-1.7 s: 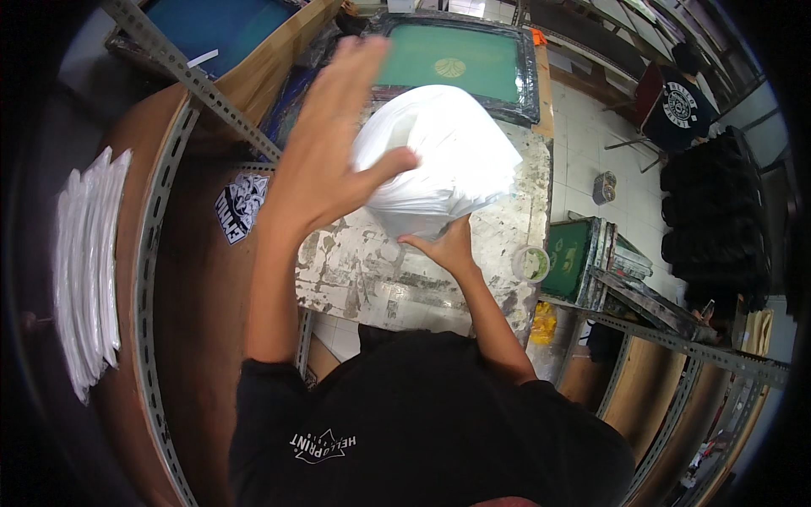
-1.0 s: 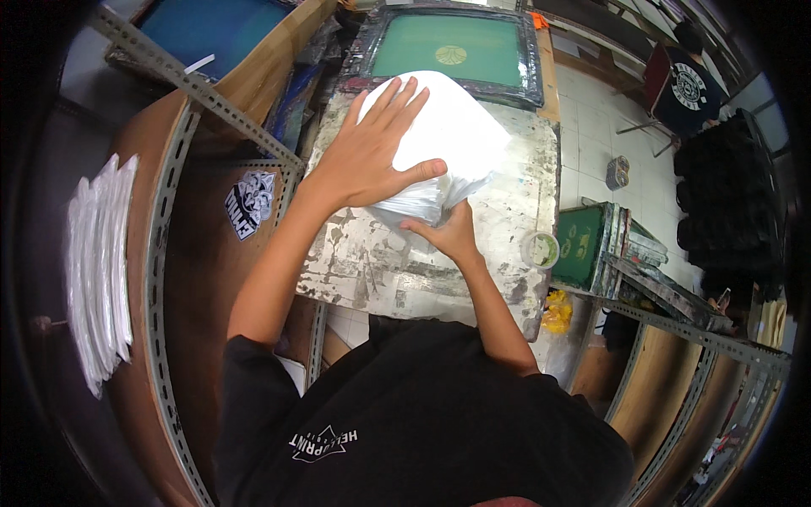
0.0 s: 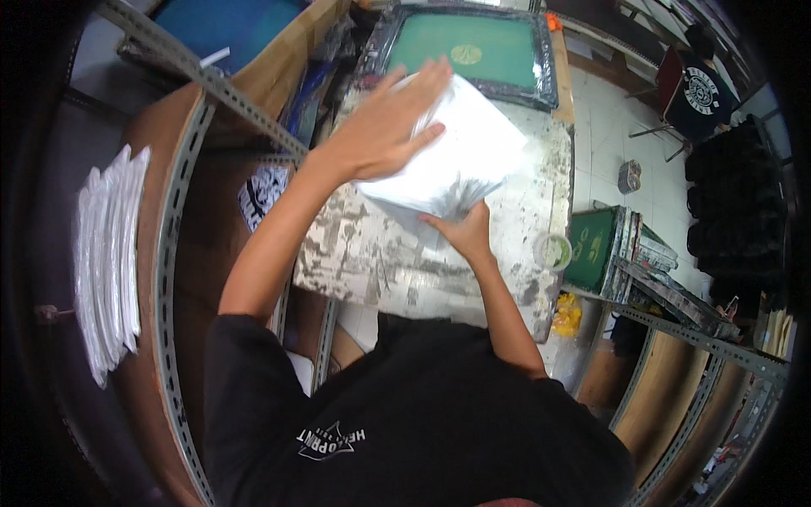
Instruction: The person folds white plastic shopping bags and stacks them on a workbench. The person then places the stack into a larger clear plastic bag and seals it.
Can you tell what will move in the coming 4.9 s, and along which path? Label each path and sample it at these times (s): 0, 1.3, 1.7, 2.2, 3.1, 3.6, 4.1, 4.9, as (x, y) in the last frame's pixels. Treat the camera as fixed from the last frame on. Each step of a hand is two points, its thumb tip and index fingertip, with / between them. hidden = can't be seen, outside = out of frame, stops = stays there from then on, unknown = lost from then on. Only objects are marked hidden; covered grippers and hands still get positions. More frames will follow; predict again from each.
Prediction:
stack of white plastic shopping bags: (454, 152) (461, 157) (452, 152) (438, 161) (441, 198) (439, 211) (417, 210) (426, 215)
left hand: (443, 124)/(449, 74) (432, 109)/(448, 68) (404, 87)/(404, 46) (383, 218)/(368, 185) (388, 194)/(382, 193) (462, 211)/(460, 177) (327, 196)/(334, 206) (345, 219)/(340, 220)
right hand: (420, 218)/(452, 181) (432, 217)/(458, 192) (442, 207)/(463, 189) (440, 205)/(466, 181) (491, 170)/(493, 174) (494, 190)/(493, 193) (496, 189)/(494, 193) (504, 178)/(503, 187)

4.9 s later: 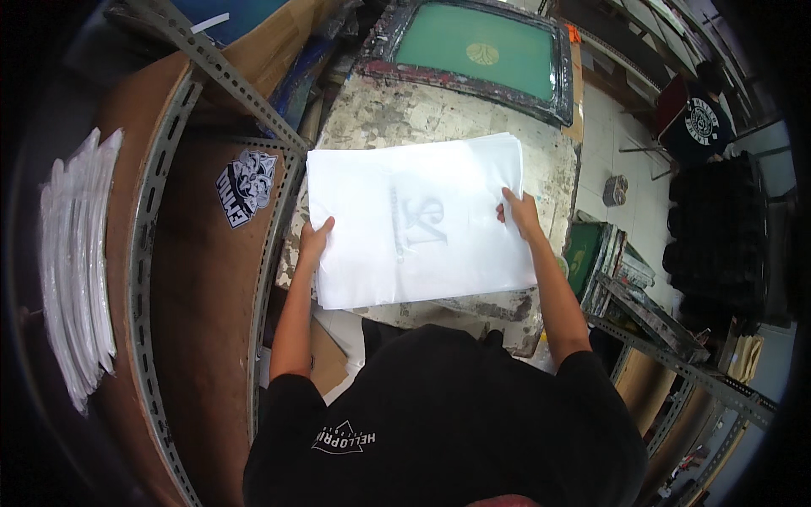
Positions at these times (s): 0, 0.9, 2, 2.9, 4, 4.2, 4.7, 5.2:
stack of white plastic shopping bags: (419, 222) (412, 163) (422, 211) stops
left hand: (332, 219)/(325, 219) (307, 199)/(295, 195) (328, 195)/(305, 179) (336, 195)/(326, 172) (328, 219)/(320, 194) (352, 256)/(342, 230) stops
right hand: (503, 189)/(500, 197) (549, 164)/(544, 157) (417, 220)/(417, 211) (425, 152)/(426, 144) (477, 167)/(473, 156) (476, 167)/(472, 156) (379, 242)/(374, 227) (407, 236)/(401, 222)

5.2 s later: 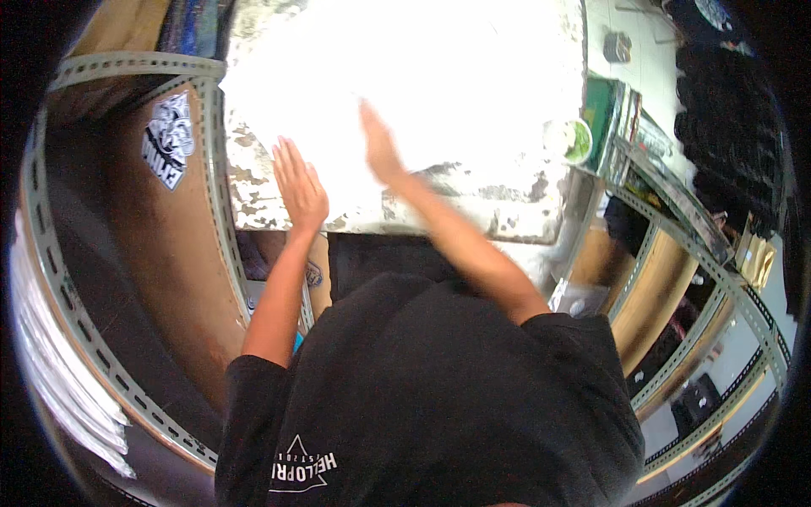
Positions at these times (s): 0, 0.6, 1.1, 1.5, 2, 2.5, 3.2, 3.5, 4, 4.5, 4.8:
stack of white plastic shopping bags: (387, 82) (387, 82) (387, 82) (392, 71) (387, 64) (381, 80) stops
clear plastic bag with blue print: (299, 342) (299, 342) (299, 342) (299, 342) (299, 342) (299, 342) (299, 342) (299, 342) (299, 342) (341, 397) (280, 327)
left hand: (309, 165)/(288, 138) (305, 167)/(285, 141) (289, 159)/(255, 152) (304, 154)/(287, 147) (318, 140)/(292, 142) (376, 263)/(361, 263) (416, 292)/(411, 306) (408, 300)/(409, 309) (422, 289)/(422, 305) (398, 333)/(408, 351) (317, 377)/(302, 362)
right hand: (367, 121)/(356, 105) (513, 96)/(507, 80) (529, 59)/(530, 48) (522, 59)/(537, 48) (530, 38)/(538, 49) (377, 204)/(364, 196) (308, 324)/(295, 332) (323, 327)/(318, 332) (311, 325)/(300, 336) (297, 386)/(285, 378) (159, 313)/(120, 279)

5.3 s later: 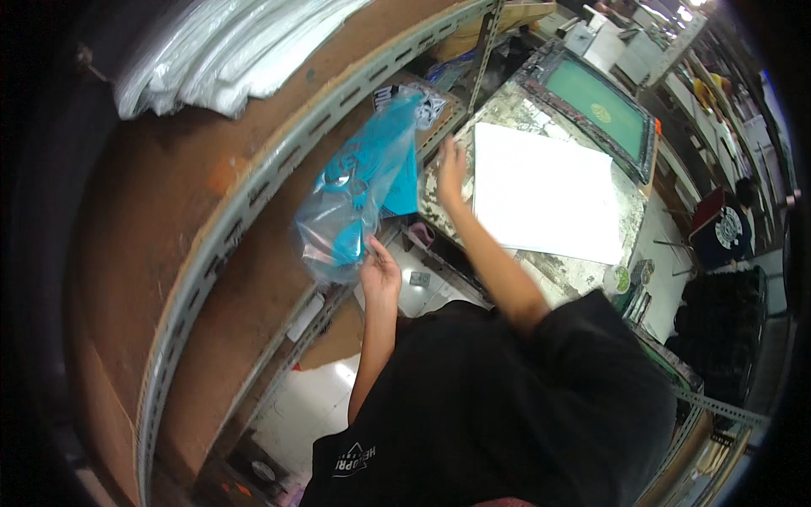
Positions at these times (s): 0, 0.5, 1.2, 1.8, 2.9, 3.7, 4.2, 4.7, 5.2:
clear plastic bag with blue print: (360, 188) (393, 192) (340, 207) (319, 216) (342, 197) (346, 198) (321, 208) (313, 209) (313, 209)
left hand: (361, 243)/(361, 235) (337, 254)/(387, 239) (255, 216)/(258, 206) (357, 238)/(350, 232) (282, 194)/(284, 192) (384, 227)/(399, 209) (370, 200)/(368, 188) (462, 264)/(470, 271) (530, 254)/(522, 270)
right hand: (448, 139)/(440, 141) (427, 206)/(426, 202) (373, 199)/(375, 203) (368, 214)/(367, 216) (391, 167)/(392, 167) (293, 252)/(274, 249) (292, 257)/(271, 249) (380, 242)/(363, 219) (552, 151)/(548, 136)

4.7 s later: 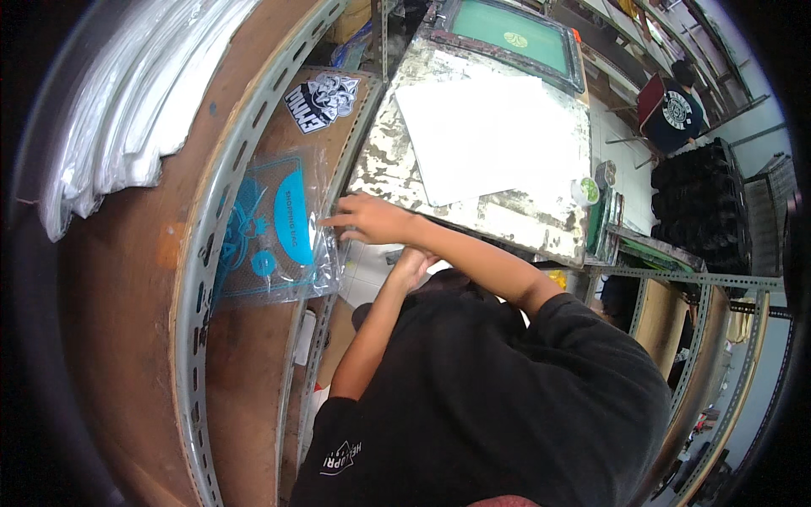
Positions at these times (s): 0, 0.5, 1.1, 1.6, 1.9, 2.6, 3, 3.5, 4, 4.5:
stack of white plastic shopping bags: (484, 137) (484, 137) (486, 138) (488, 140) (491, 134) (495, 132) (494, 135) (503, 130) (518, 121) (501, 134)
left hand: (432, 230)/(442, 234) (494, 196)/(492, 214) (504, 178)/(497, 192) (500, 177)/(497, 191) (498, 180)/(489, 196) (489, 186)/(469, 196) (490, 185)/(473, 193) (494, 169)/(477, 177) (489, 129)/(492, 128) (423, 142)/(417, 141)
right hand: (346, 239)/(321, 224) (481, 92)/(473, 79) (473, 100)/(463, 89) (470, 97)/(461, 88) (469, 94)/(457, 77) (486, 99)/(481, 104) (490, 100)/(486, 105) (497, 96)/(488, 103) (523, 140)/(506, 132) (515, 141)/(506, 126)

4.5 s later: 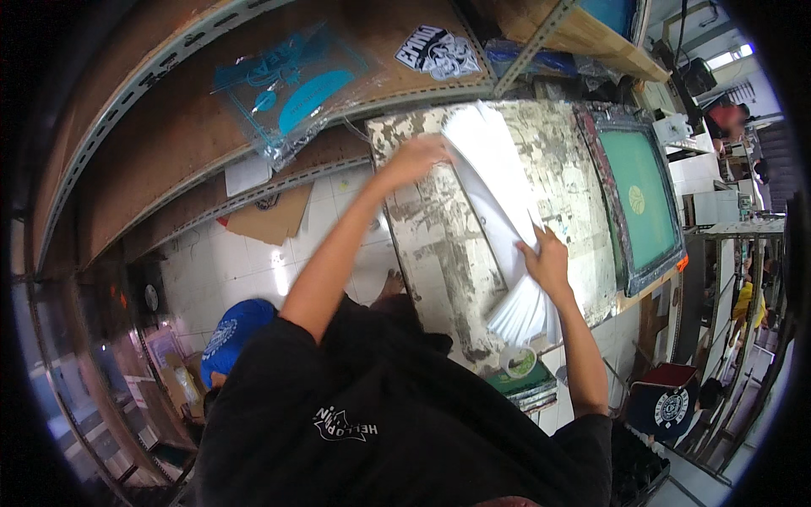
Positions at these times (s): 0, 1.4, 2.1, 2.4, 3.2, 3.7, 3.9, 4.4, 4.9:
stack of white plastic shopping bags: (507, 218) (499, 317) (509, 289) (482, 298) (512, 302) (487, 292) (482, 293) (499, 290) (492, 278)
clear plastic bag with blue print: (289, 89) (598, 202) (563, 161) (571, 195) (590, 236) (553, 248) (525, 273) (539, 273) (534, 256)
left hand: (445, 150)/(447, 147) (580, 278)/(581, 283) (503, 225)/(505, 213) (554, 202)/(564, 171) (509, 241)/(510, 253) (503, 330)/(518, 339) (458, 227)/(475, 240) (450, 201)/(452, 209) (478, 294)/(505, 252)
right hand: (520, 244)/(530, 226) (465, 344)/(484, 344) (475, 313)/(492, 321) (452, 313)/(463, 315) (470, 318)/(485, 317) (451, 302)/(469, 297) (450, 294)/(471, 289) (483, 278)/(504, 272) (472, 258)/(504, 257)

